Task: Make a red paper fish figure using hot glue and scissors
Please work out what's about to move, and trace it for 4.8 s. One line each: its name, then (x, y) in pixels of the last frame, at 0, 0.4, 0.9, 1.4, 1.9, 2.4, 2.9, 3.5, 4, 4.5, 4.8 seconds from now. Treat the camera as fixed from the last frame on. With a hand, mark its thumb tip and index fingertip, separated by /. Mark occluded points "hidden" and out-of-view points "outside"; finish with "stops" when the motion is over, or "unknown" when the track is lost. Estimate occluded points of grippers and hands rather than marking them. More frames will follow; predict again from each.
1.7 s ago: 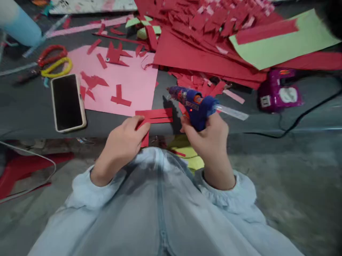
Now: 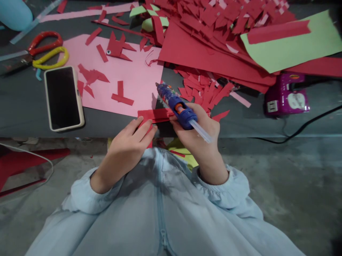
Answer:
blue hot glue gun: (178, 109) (177, 110) (175, 110) (177, 109) (185, 106) (175, 108) (174, 107) (173, 107) stops
left hand: (146, 138)/(154, 128) (148, 143)/(154, 133) (148, 140)/(156, 126) (153, 138)/(159, 125) (153, 137)/(158, 125) (155, 138)/(158, 126) (142, 132)/(148, 119) (149, 124)/(151, 106) (148, 126)/(151, 112) (147, 126)/(149, 110) (147, 122)/(148, 104)
right hand: (173, 120)/(179, 108) (171, 121)/(176, 109) (170, 120)/(175, 112) (171, 119)/(175, 109) (175, 115)/(181, 108) (169, 118)/(173, 109) (170, 118)/(173, 109) (171, 118)/(173, 110) (171, 116)/(173, 109) stops

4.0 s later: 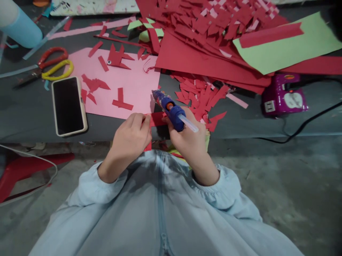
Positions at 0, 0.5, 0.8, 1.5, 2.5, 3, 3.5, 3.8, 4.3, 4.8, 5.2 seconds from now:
blue hot glue gun: (170, 110) (169, 110) (169, 110) (168, 109) (186, 115) (201, 131) (194, 140) (199, 143) (211, 145) (237, 141) (235, 138)
left hand: (147, 130)/(150, 116) (147, 129)/(148, 114) (146, 125)/(147, 108) (143, 121)/(147, 106) (142, 139)/(148, 126) (147, 130)/(146, 126) (148, 123)/(145, 125) (149, 129)/(148, 124) (147, 124)/(146, 125) (142, 130)/(145, 128) (142, 131)/(146, 128)
right hand: (169, 119)/(171, 112) (169, 120)/(169, 113) (169, 120)/(168, 112) (171, 121)/(168, 111) (173, 126)/(176, 124) (183, 144)/(187, 145) (181, 152)/(189, 162) (185, 156)/(191, 163) (194, 158)/(196, 165) (211, 152)/(211, 155) (214, 153)/(212, 154)

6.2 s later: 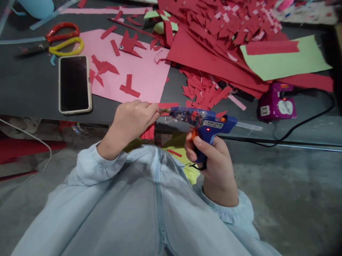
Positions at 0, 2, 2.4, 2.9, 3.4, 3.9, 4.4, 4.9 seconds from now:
blue hot glue gun: (205, 124) outside (291, 132) (219, 110) (212, 111) (223, 118) (223, 126) (242, 131)
left hand: (157, 111)/(150, 114) (152, 102)/(146, 106) (154, 103)/(144, 107) (158, 108)/(147, 109) (162, 118)/(146, 115) (151, 120)/(150, 116) (148, 138)/(146, 121) (147, 138)/(147, 121)
right hand: (192, 136)/(187, 140) outside (271, 142)/(252, 140) (210, 123)/(197, 122) (203, 125)/(191, 125) (213, 131)/(201, 130) (210, 137)/(200, 135) (223, 141)/(216, 143)

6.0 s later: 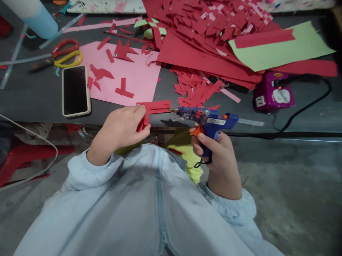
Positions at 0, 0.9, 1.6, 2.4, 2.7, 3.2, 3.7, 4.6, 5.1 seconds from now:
blue hot glue gun: (207, 122) (180, 120) (178, 120) (180, 121) (180, 121) (179, 121) (179, 121) (181, 122) (197, 123)
left hand: (145, 125)/(142, 122) (143, 106)/(141, 107) (141, 107)/(141, 108) (142, 108)/(142, 109) (141, 107)/(142, 108) (141, 107)/(142, 108) (142, 107)/(142, 108) (141, 107)/(142, 108) (139, 116)/(143, 115)
right hand: (196, 133)/(190, 133) (170, 131)/(177, 142) (168, 132)/(176, 144) (167, 132)/(177, 143) (168, 132)/(177, 142) (168, 131)/(177, 142) (167, 131)/(177, 142) (168, 132)/(178, 143) (182, 134)/(187, 146)

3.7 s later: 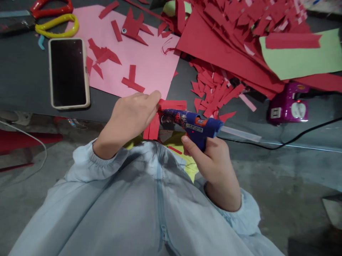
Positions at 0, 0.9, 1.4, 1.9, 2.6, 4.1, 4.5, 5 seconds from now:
blue hot glue gun: (195, 126) (198, 127) (217, 132) (227, 117) (197, 104) (192, 102) stops
left hand: (154, 105)/(152, 104) (153, 105)/(152, 105) (149, 115)/(151, 113) (149, 107)/(148, 108) (150, 105)/(148, 107) (149, 109)/(147, 110) (150, 115)/(154, 112) (150, 119)/(156, 118)
right hand: (181, 137)/(188, 148) (183, 138)/(189, 150) (198, 142)/(201, 154) (190, 131)/(197, 132) (173, 116)/(180, 113) (173, 114)/(183, 108) (174, 114)/(182, 108) (175, 115)/(185, 106)

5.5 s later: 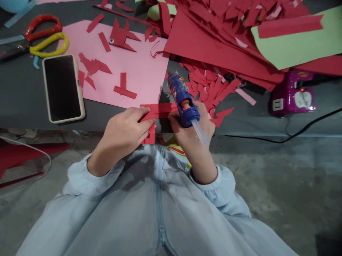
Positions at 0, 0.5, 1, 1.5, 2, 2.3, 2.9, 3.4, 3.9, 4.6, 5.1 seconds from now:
blue hot glue gun: (183, 102) (183, 102) (183, 102) (183, 102) (185, 104) (212, 104) (248, 110) (244, 109) (239, 110) stops
left hand: (147, 126)/(151, 122) (150, 139)/(153, 125) (148, 144)/(153, 123) (149, 143)/(154, 127) (155, 135)/(153, 112) (156, 136)/(153, 112) (160, 144)/(160, 118) (157, 142)/(160, 122) (160, 145)/(161, 120) (168, 132)/(163, 108) (172, 141)/(172, 112)
right hand: (171, 118)/(179, 107) (171, 118)/(180, 106) (171, 117)/(182, 105) (171, 117)/(181, 106) (170, 117)/(179, 109) (180, 114)/(186, 113) (205, 115)/(208, 123) (202, 116)/(207, 120) (201, 117)/(203, 121) (202, 120)/(203, 123) (205, 120)/(202, 123)

